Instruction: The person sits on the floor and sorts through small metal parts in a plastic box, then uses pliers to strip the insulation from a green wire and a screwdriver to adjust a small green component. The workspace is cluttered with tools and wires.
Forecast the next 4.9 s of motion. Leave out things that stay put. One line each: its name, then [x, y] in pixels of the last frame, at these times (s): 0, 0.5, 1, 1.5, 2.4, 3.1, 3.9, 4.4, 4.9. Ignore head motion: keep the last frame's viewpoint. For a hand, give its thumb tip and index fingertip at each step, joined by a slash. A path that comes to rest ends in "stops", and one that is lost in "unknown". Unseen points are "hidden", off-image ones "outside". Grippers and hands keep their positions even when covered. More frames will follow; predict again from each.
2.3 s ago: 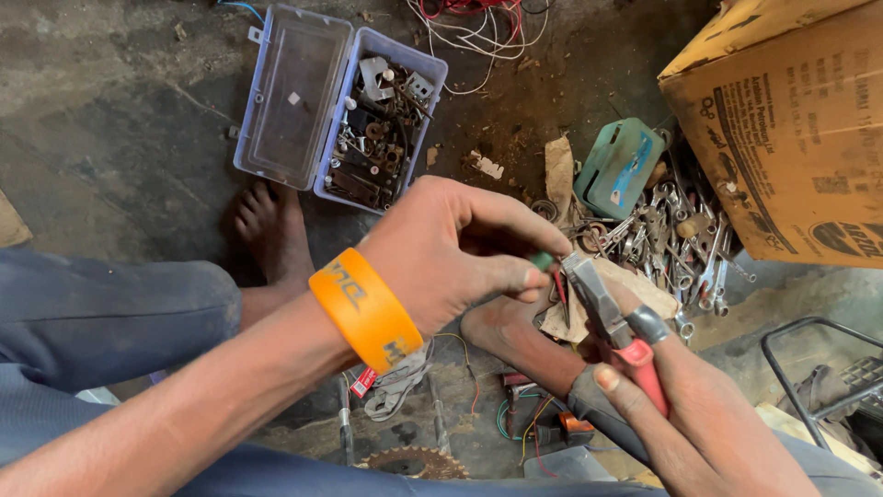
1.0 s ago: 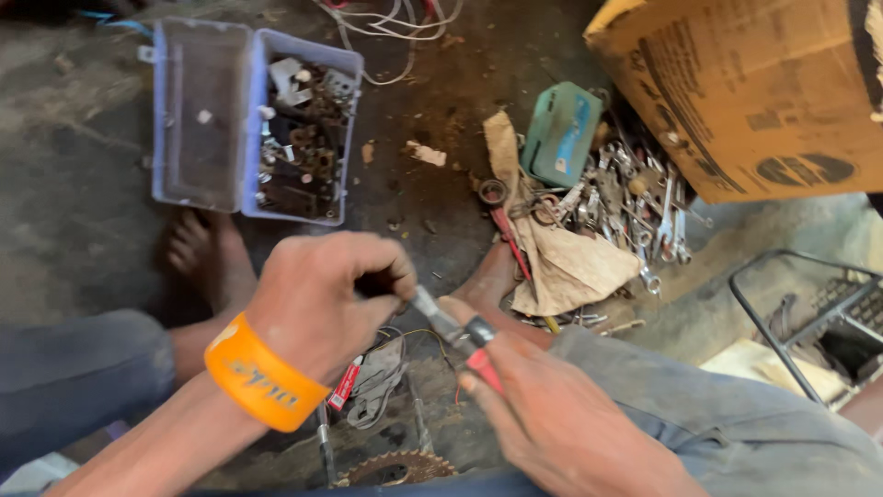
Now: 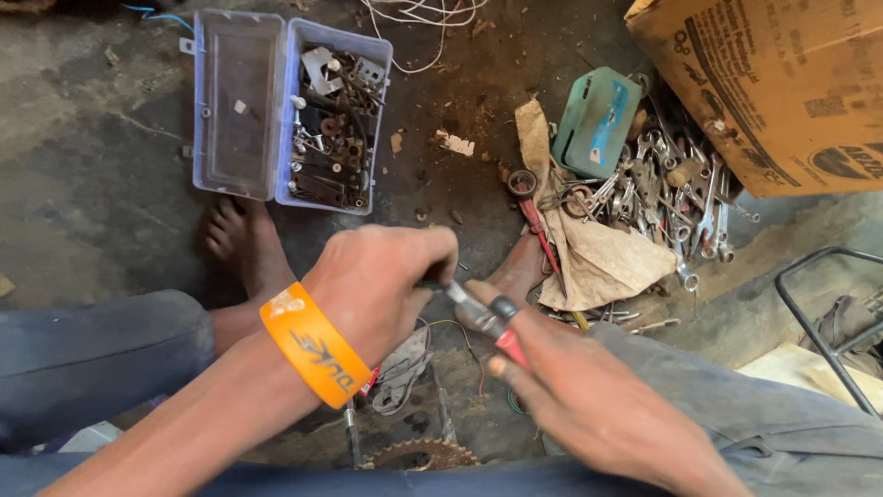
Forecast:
red-handled pliers: [494, 327] [549, 305] [548, 310] [486, 265] [425, 220] stops
small green plastic piece: hidden [464, 285] [483, 298] [518, 375] hidden hidden [487, 289] [493, 295] [500, 286]
metal rod tool with wooden handle: [682, 173] [682, 173] [682, 173] [682, 173] hidden [745, 60] [638, 260] [688, 243] [706, 275]
left hand: [425, 283]/[432, 276] [460, 271]/[475, 263] [468, 302]/[492, 282] [509, 384]/[543, 349] [424, 336]/[435, 335] [447, 323]/[444, 325] [477, 285]/[480, 283] [484, 280]/[498, 290] [486, 283]/[507, 289]
right hand: [494, 365]/[477, 284] [546, 344]/[559, 310] [552, 350]/[562, 314] [463, 317]/[493, 298] [699, 152]/[720, 159] [738, 84]/[745, 57] [621, 288]/[620, 222] [645, 261]/[682, 203] [639, 268]/[695, 233]

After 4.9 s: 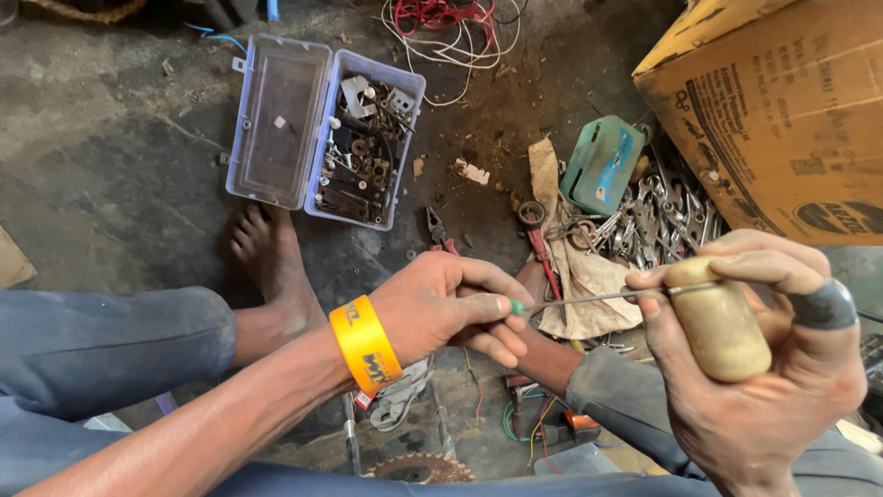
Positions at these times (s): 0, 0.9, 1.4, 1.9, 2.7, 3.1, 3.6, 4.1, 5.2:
small green plastic piece: [516, 306] [474, 237] [491, 230] [481, 234] [492, 237] [452, 192] [509, 268] [515, 281] [500, 275]
metal rod tool with wooden handle: [708, 306] [619, 346] [544, 364] [538, 365] [555, 373] [561, 364] [564, 412] [581, 453] [567, 453]
left hand: [504, 302]/[522, 310] [489, 243]/[498, 253] [506, 250]/[517, 249] [499, 253]/[503, 254] [504, 249]/[504, 255] [451, 157]/[444, 197] [502, 239]/[513, 271] [510, 251]/[528, 282] [517, 288]/[521, 300]
right hand: [652, 294]/[703, 265] [563, 343]/[542, 328] [528, 331]/[504, 332] [526, 330]/[510, 330] [537, 339]/[524, 348] [552, 366]/[545, 363] [551, 369]/[537, 386] [561, 396]/[539, 403] [543, 402]/[540, 431]

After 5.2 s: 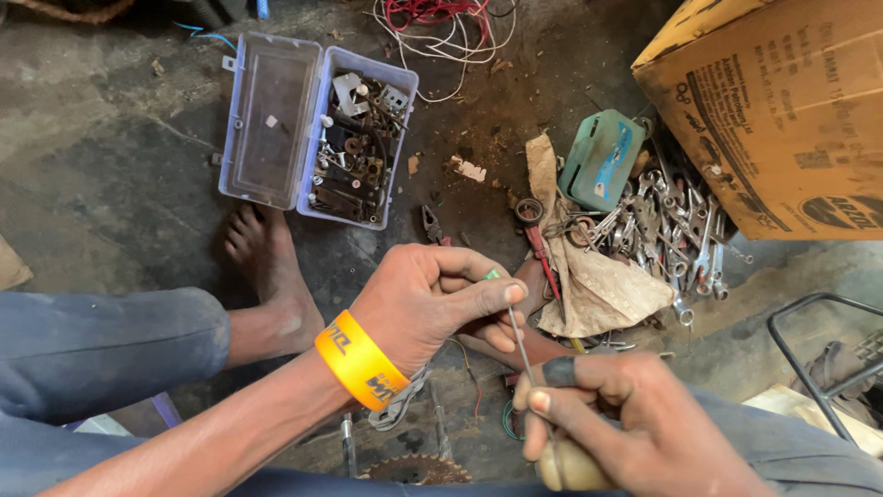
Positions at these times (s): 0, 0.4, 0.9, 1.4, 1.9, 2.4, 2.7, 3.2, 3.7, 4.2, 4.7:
small green plastic piece: [493, 276] [496, 294] [516, 278] [521, 285] [518, 292] [531, 317] [526, 320] [537, 343] [543, 347] [540, 335] [525, 342]
metal rod tool with wooden handle: [563, 460] [545, 441] [552, 426] [573, 402] [620, 412] [704, 426] [871, 459] [849, 427] [787, 459] [774, 468] outside
left hand: [509, 290]/[515, 302] [529, 323]/[530, 330] [523, 295]/[541, 312] [524, 306]/[538, 313] [539, 306]/[501, 288] [543, 334]/[523, 309] [539, 334]/[504, 316] [531, 361]/[515, 336] [535, 370]/[532, 342] [534, 356]/[519, 331] [524, 356]/[518, 332]
right hand: [539, 407]/[537, 436] [518, 392]/[524, 408] [543, 381]/[533, 383] [557, 379]/[553, 392] [589, 399]/[568, 350] [689, 429]/[686, 384] [700, 396]/[661, 359] [692, 399]/[640, 382] [630, 399]/[606, 375] [630, 383]/[616, 361] [722, 373]/[677, 357]

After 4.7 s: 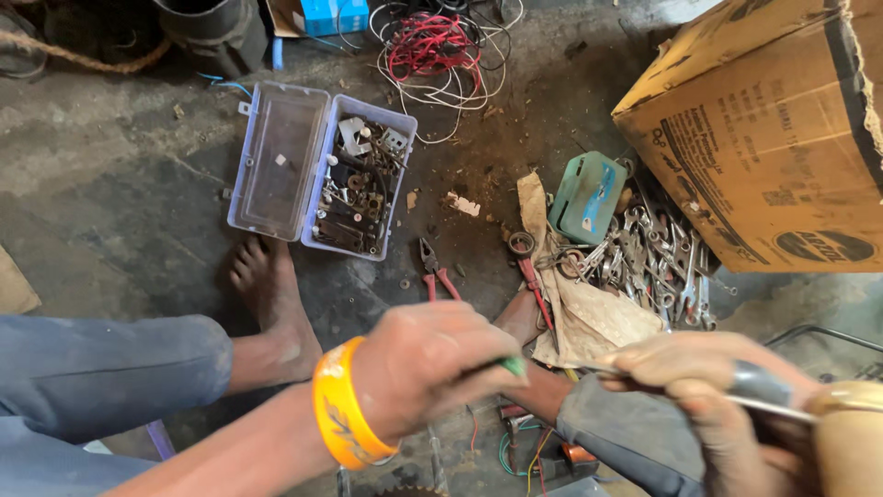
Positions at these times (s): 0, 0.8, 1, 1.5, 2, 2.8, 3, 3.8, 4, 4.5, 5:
small green plastic piece: [512, 366] [533, 387] [534, 388] [544, 402] [516, 416] [546, 468] [545, 471] [548, 472] outside [531, 451] [518, 411]
metal rod tool with wooden handle: [842, 435] [802, 462] [778, 472] [762, 346] [730, 259] [772, 388] [777, 410] [753, 367] [718, 324] outside [722, 484]
left hand: [511, 379]/[505, 356] [530, 407]/[530, 379] [526, 410]/[516, 389] [509, 420]/[531, 390] [483, 431]/[498, 406] [527, 488]/[541, 452] [528, 493]/[538, 456] outside/[537, 468] outside/[551, 483] [527, 483]/[519, 447] [522, 442]/[505, 415]
right hand: [691, 392]/[652, 379] [646, 414]/[626, 404] [619, 421]/[604, 409] [639, 364]/[617, 396] [713, 362]/[674, 389] [659, 493]/[645, 475] outside/[640, 496] [653, 464]/[640, 446] [679, 448]/[655, 435] [562, 462]/[564, 445] [583, 458]/[568, 437]

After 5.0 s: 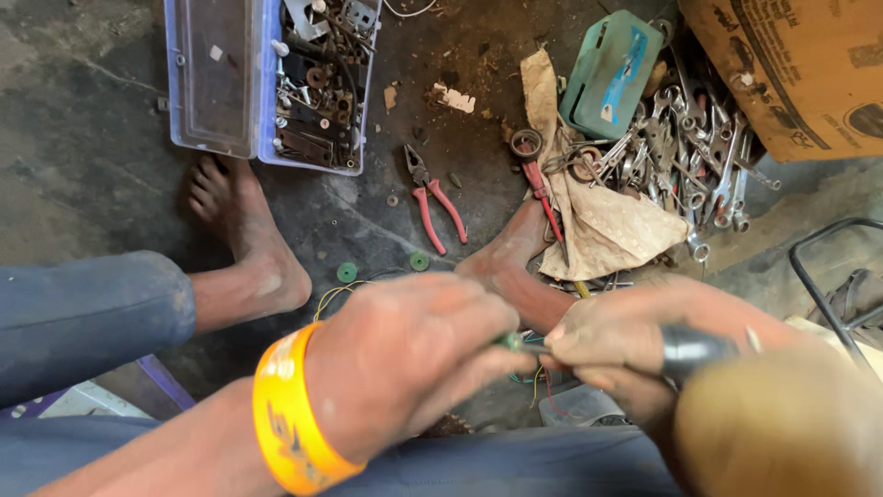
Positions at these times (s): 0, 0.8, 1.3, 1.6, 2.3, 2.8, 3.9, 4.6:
small green plastic piece: [510, 341] [544, 329] [544, 303] [539, 320] [548, 353] [550, 363] [539, 374] [526, 340]
metal rod tool with wooden handle: [766, 421] [862, 351] outside [881, 245] [869, 294] [865, 290] [813, 403] [836, 297]
left hand: [516, 376]/[495, 347] [536, 350]/[530, 378] [538, 359]/[536, 299] [532, 345]/[543, 303] [526, 374]/[532, 338] [527, 383]/[530, 351] [516, 393]/[512, 360] [521, 366]/[496, 340]
right hand: [590, 388]/[572, 366] [723, 329]/[691, 327] [745, 255]/[705, 256] [736, 280]/[698, 273] [748, 322]/[697, 303] [749, 319]/[696, 303] [733, 380]/[695, 365] [666, 349]/[648, 337]

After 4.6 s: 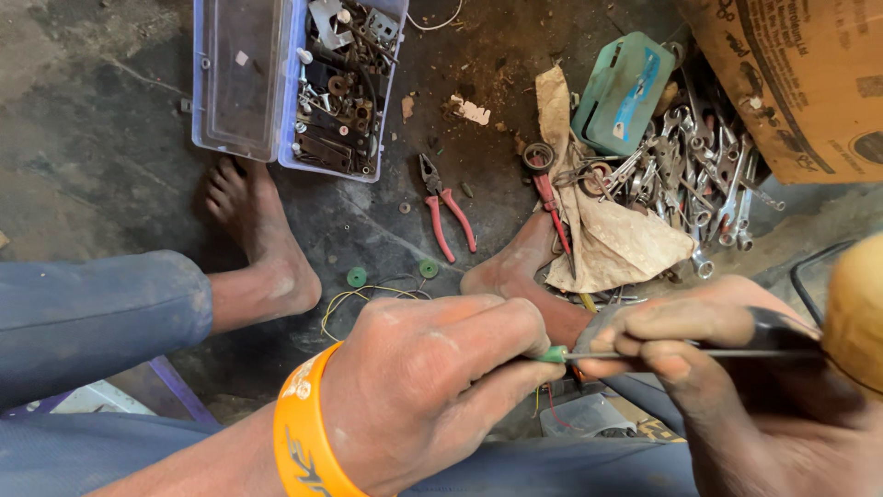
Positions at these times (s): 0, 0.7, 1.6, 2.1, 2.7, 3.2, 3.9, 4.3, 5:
small green plastic piece: [550, 355] [537, 339] [552, 363] [545, 358] [580, 396] [570, 380] [548, 328] [560, 415] [575, 469]
metal rod tool with wooden handle: [853, 324] [568, 367] [830, 309] [837, 477] [841, 268] [828, 245] [856, 383] [586, 211] [512, 254]
left hand: [545, 380]/[522, 353] [536, 356]/[545, 336] [544, 396]/[496, 382] [539, 375]/[484, 369] [572, 426]/[567, 457] [555, 420]/[509, 396] [518, 346]/[506, 350] [556, 468]/[550, 429] outside/[547, 483]
right hand: [683, 367]/[666, 355] [591, 419]/[561, 362] [617, 342]/[627, 329] [606, 374]/[600, 359] [686, 373]/[676, 351] [652, 341]/[643, 309] [614, 354]/[613, 327] [574, 343]/[546, 330] [559, 394]/[540, 380]

